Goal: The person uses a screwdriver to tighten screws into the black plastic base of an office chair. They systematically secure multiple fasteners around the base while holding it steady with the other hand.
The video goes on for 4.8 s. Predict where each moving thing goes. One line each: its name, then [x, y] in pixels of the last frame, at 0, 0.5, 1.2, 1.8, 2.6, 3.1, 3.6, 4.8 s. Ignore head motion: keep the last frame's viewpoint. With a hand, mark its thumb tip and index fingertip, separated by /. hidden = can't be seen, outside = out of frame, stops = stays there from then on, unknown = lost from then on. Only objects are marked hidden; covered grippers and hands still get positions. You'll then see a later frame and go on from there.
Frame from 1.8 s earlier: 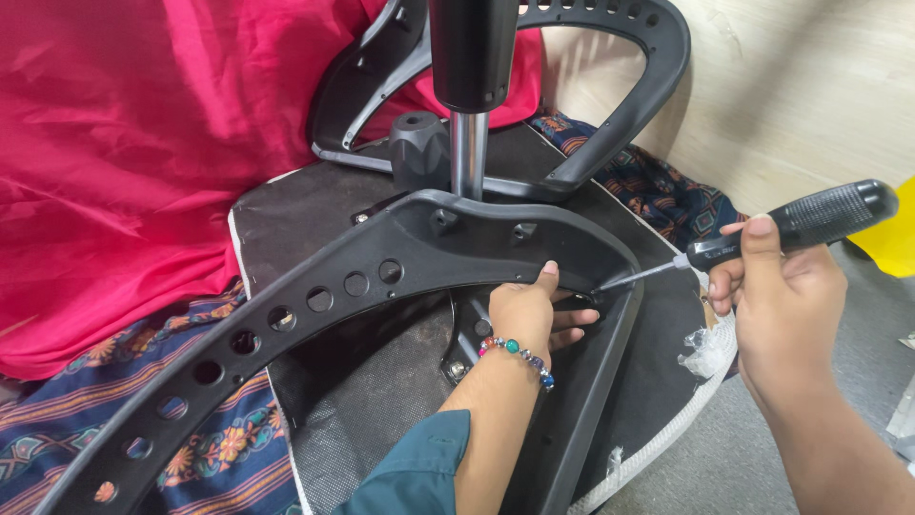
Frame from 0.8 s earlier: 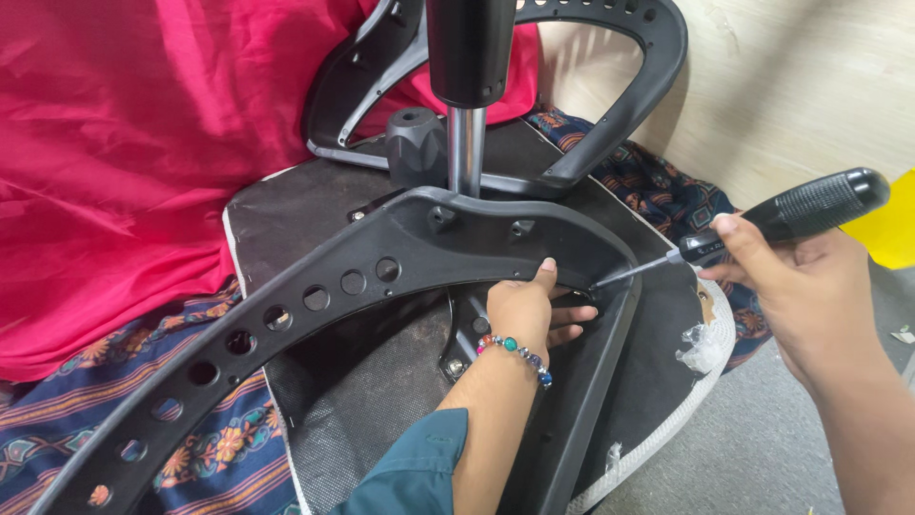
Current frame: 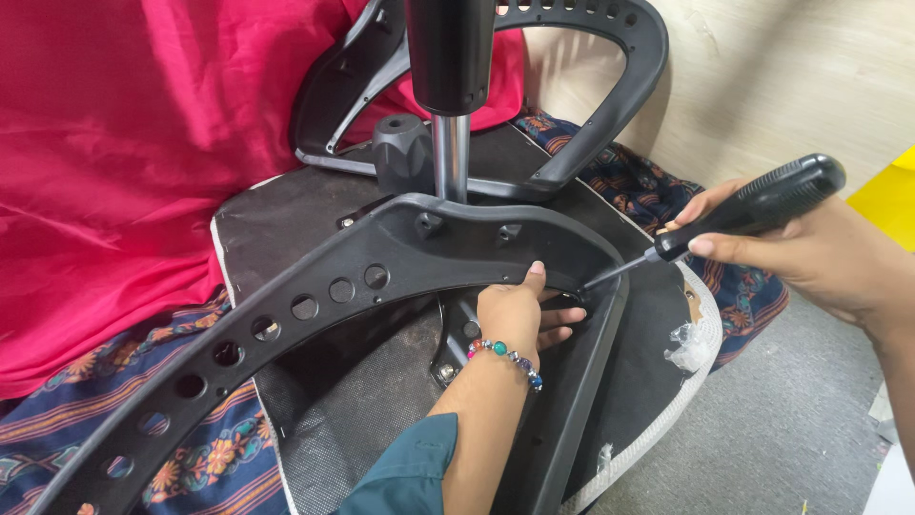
black-handled screwdriver: [722, 220] [715, 212] [713, 211] [718, 208] [719, 209] [711, 205] [708, 218] [693, 194]
left hand: [536, 263]/[554, 286] [537, 264]/[553, 284] [537, 265]/[553, 283] [538, 266]/[552, 284] [539, 267]/[553, 286] [535, 264]/[552, 285] [534, 288]/[517, 284] [615, 264]/[624, 228]
right hand: [698, 247]/[686, 224] [701, 189]/[690, 210] [778, 148]/[738, 187] [774, 194]/[771, 153] [808, 171]/[790, 139] [794, 135]/[808, 125] [850, 150]/[795, 139] [758, 144]/[741, 97]

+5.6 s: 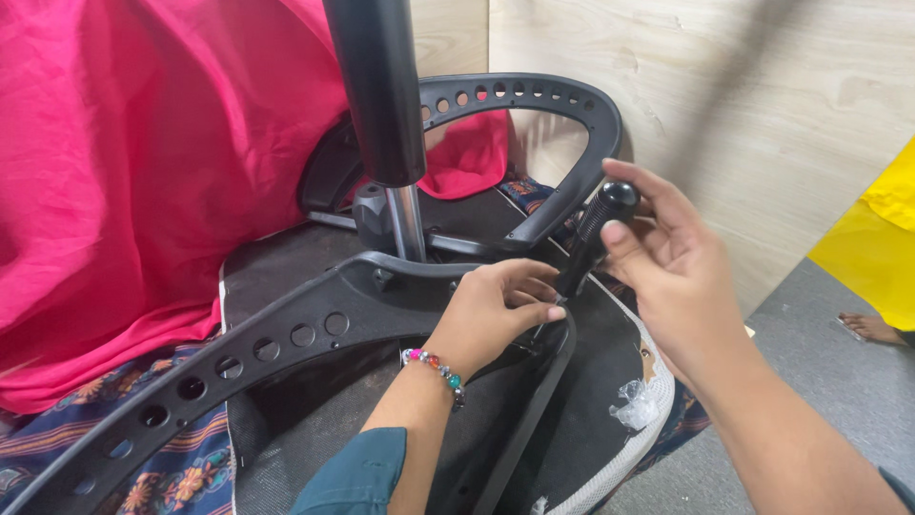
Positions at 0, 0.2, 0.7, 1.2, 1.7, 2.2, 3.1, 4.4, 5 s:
black-handled screwdriver: [580, 257] [579, 257] [571, 254] [509, 261] [529, 254] [579, 269] [464, 249] [507, 255] [493, 247]
black plastic armrest frame with holes: [360, 316] [361, 317] [358, 315] [356, 319] [351, 323] [366, 320] [257, 348] [258, 354] [259, 357]
left hand: [561, 313]/[555, 271] [560, 316]/[551, 289] [505, 343]/[506, 313] [499, 375]/[500, 325] [489, 385]/[493, 328] [412, 325]/[404, 347] [257, 337]/[304, 348] [367, 332]/[361, 378] [442, 346]/[441, 333]
right hand: [600, 228]/[606, 167] [610, 226]/[606, 174] [574, 227]/[588, 178] [491, 220]/[509, 175] [552, 212]/[587, 166] [576, 235]/[638, 193] [466, 239]/[515, 177] [474, 252]/[493, 254] [477, 250]/[480, 235]

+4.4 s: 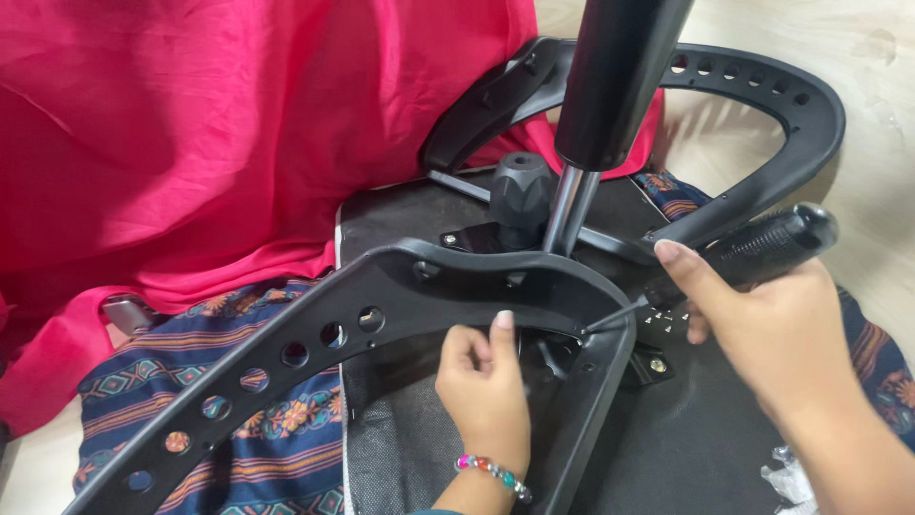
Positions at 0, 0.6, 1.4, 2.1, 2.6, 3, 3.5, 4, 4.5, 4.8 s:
black-handled screwdriver: [708, 275] [691, 261] [702, 259] [696, 257] [705, 257] [700, 251] [700, 249] [698, 246] [705, 254] [701, 248]
left hand: [506, 315]/[491, 360] [586, 350]/[588, 336] [591, 338]/[583, 337] stops
right hand: [665, 262]/[685, 268] [672, 261]/[673, 242] [680, 267]/[682, 249] [709, 245]/[714, 213] [731, 225]/[728, 210] [749, 227]/[749, 188] [734, 245]/[752, 165] [745, 226]/[745, 180] [746, 238]/[753, 185] [737, 225]/[750, 173]

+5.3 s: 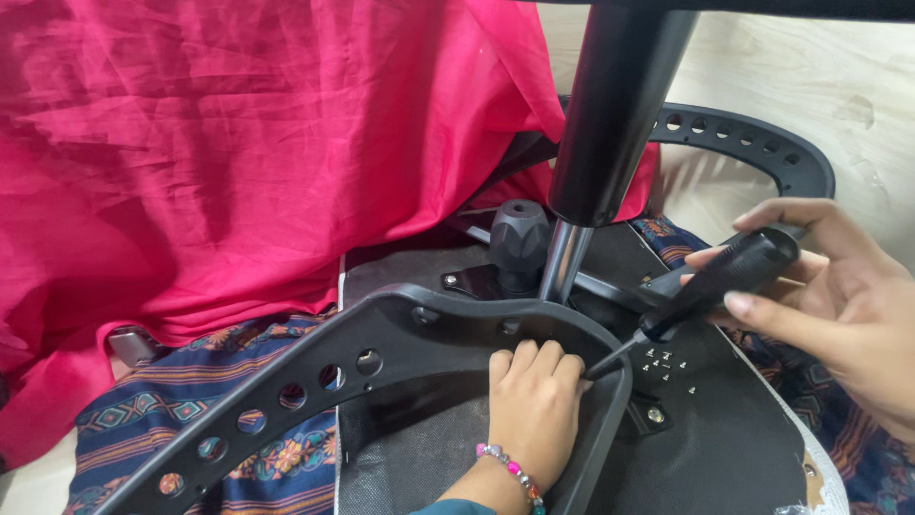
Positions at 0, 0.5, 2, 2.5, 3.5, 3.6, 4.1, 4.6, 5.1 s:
black-handled screwdriver: [693, 298] [708, 310] [704, 316] [702, 310] [712, 328] [712, 328] [703, 315] [693, 308] [701, 318]
right hand: [733, 292]/[741, 226] [765, 268]/[753, 253] [755, 301]/[736, 269] [767, 264]/[767, 242] [747, 320]/[755, 285] [748, 311]/[762, 274] [743, 271]/[746, 258] [734, 287]/[727, 260] [740, 315]/[722, 271]

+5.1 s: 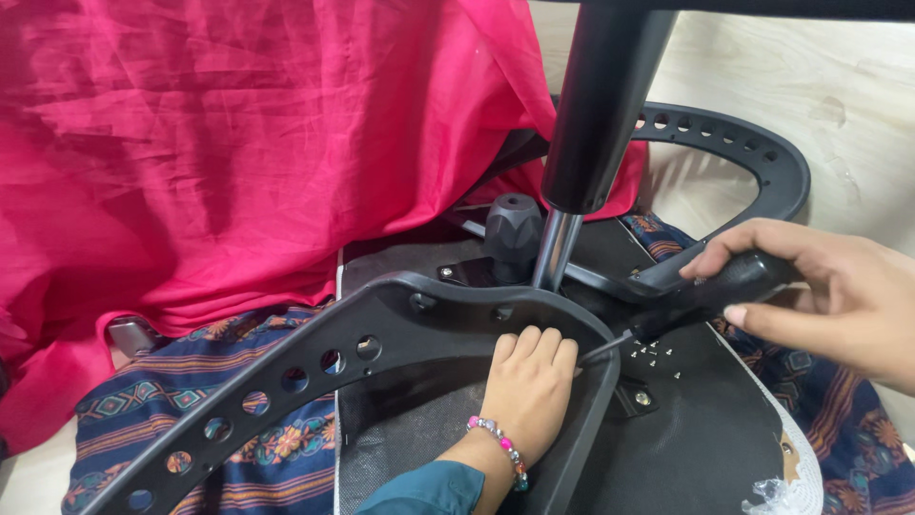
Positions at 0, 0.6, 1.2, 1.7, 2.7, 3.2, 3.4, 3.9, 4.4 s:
right hand: [722, 301]/[705, 261] [735, 303]/[701, 246] [729, 285]/[709, 268] [721, 254]/[735, 240] [710, 267]/[716, 241] [698, 279]/[688, 251] [712, 276]/[724, 249] [731, 261]/[732, 256] [731, 253]/[730, 249]

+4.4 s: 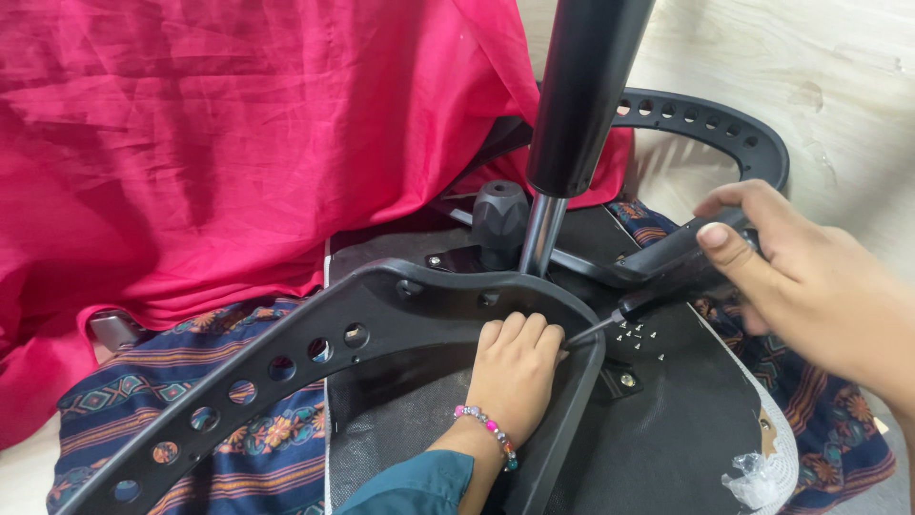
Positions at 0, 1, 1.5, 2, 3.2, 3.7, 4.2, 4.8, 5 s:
black-handled screwdriver: [663, 286] [641, 296] [625, 254] [636, 222] [581, 234] [560, 193] [655, 210] [640, 268] [649, 284]
left hand: [563, 354]/[558, 342] [566, 353]/[559, 347] [566, 349]/[557, 344] [570, 342]/[563, 334] [553, 347]/[554, 339] [558, 336]/[550, 327] [563, 334]/[562, 322] [571, 343]/[558, 344] [568, 344]/[555, 345]
right hand: [710, 234]/[710, 231] [648, 250]/[640, 226] [592, 202]/[689, 97] [603, 175]/[809, 29] [527, 209]/[723, 27] [504, 176]/outside [620, 154]/outside [599, 215]/[666, 122] [623, 225]/[659, 165]

